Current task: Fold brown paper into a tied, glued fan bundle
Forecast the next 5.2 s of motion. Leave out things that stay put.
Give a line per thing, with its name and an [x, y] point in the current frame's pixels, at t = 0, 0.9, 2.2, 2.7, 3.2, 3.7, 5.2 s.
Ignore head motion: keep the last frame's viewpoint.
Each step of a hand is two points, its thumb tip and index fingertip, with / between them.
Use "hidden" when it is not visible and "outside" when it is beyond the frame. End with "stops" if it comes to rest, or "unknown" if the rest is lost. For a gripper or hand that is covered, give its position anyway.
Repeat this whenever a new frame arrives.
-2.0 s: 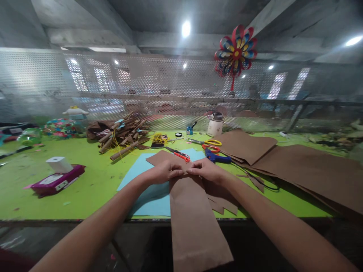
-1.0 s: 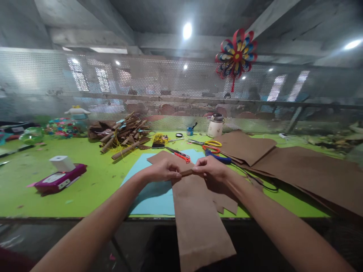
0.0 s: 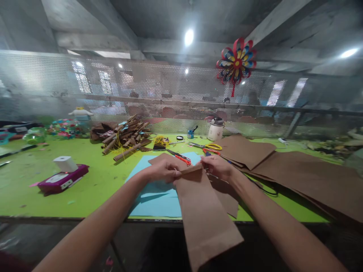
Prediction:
long brown paper strip with pleated end: [203, 210] [207, 205] [183, 217] [185, 217] [184, 218] [191, 214] [189, 219]
left hand: [182, 175]/[178, 180] [183, 165]/[183, 174] [182, 177]/[179, 180] [173, 179]/[179, 180] [176, 179]/[179, 180] unknown
right hand: [200, 160]/[199, 165] [192, 180]/[188, 182] [189, 178]/[189, 180] [196, 183]/[192, 181] [194, 182]/[188, 180] [191, 174]/[187, 174] [189, 178]/[196, 182]

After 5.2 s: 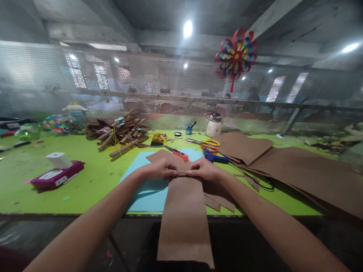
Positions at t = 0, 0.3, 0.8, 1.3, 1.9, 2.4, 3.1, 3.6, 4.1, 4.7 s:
long brown paper strip with pleated end: [185, 215] [188, 210] [182, 210] [190, 184] [183, 201] [182, 204] [181, 204] [180, 209] [189, 202] [185, 203]
left hand: [181, 174]/[172, 179] [180, 171]/[171, 177] [179, 173]/[175, 180] [179, 164]/[179, 172] [178, 174]/[177, 175] [177, 174]/[177, 174] [174, 174]/[174, 175] [170, 176]/[173, 176] [178, 163]/[174, 173] [180, 168]/[174, 174]
right hand: [185, 175]/[193, 178] [190, 162]/[189, 167] unknown

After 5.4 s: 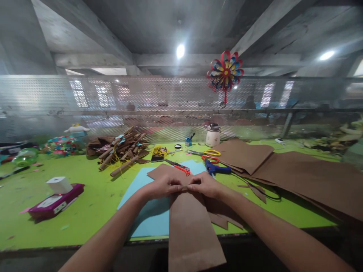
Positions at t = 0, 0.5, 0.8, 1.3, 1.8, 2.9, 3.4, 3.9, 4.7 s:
long brown paper strip with pleated end: [192, 227] [195, 228] [195, 226] [188, 227] [197, 226] [195, 226] [164, 207] [188, 232] [188, 230]
right hand: [189, 188]/[190, 192] [190, 189]/[192, 191] [191, 188]/[193, 191] [192, 190]/[196, 194] [188, 191]/[187, 193] [197, 172]/[192, 174] [191, 191]/[188, 190] [188, 192]/[191, 194] [192, 192]/[192, 195]

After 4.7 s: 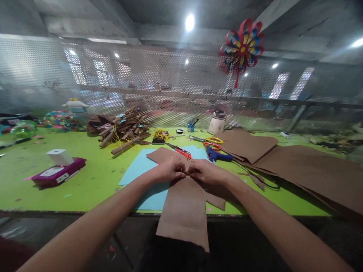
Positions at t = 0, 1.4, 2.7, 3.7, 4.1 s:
long brown paper strip with pleated end: [184, 208] [185, 208] [186, 206] [191, 205] [191, 202]
right hand: [191, 175]/[191, 177] [195, 177]/[189, 176] [189, 173]/[198, 176] [193, 172]/[201, 177] [197, 162]/[199, 171]

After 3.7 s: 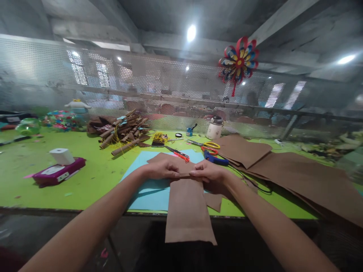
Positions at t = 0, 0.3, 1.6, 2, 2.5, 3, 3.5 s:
long brown paper strip with pleated end: [188, 206] [188, 204] [189, 190] [184, 206] [183, 201] [184, 200] [185, 192]
right hand: [191, 174]/[199, 179] [195, 165]/[197, 173] [187, 178]/[184, 182] [186, 174]/[185, 178] [188, 179]/[186, 179] [186, 179]/[183, 179] unknown

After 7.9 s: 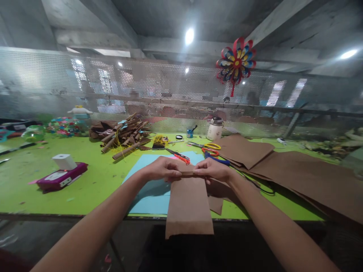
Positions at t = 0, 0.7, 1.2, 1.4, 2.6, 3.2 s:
long brown paper strip with pleated end: [189, 202] [189, 216] [182, 205] [186, 200] stops
left hand: [181, 176]/[177, 180] [183, 180]/[181, 186] [179, 157]/[182, 162] [185, 168]/[186, 170] [180, 178]/[183, 180] [178, 178]/[178, 180]
right hand: [194, 174]/[196, 178] [195, 180]/[186, 178] [193, 176]/[189, 176] [191, 178]/[189, 180] [198, 180]/[194, 181] [193, 179]/[194, 181]

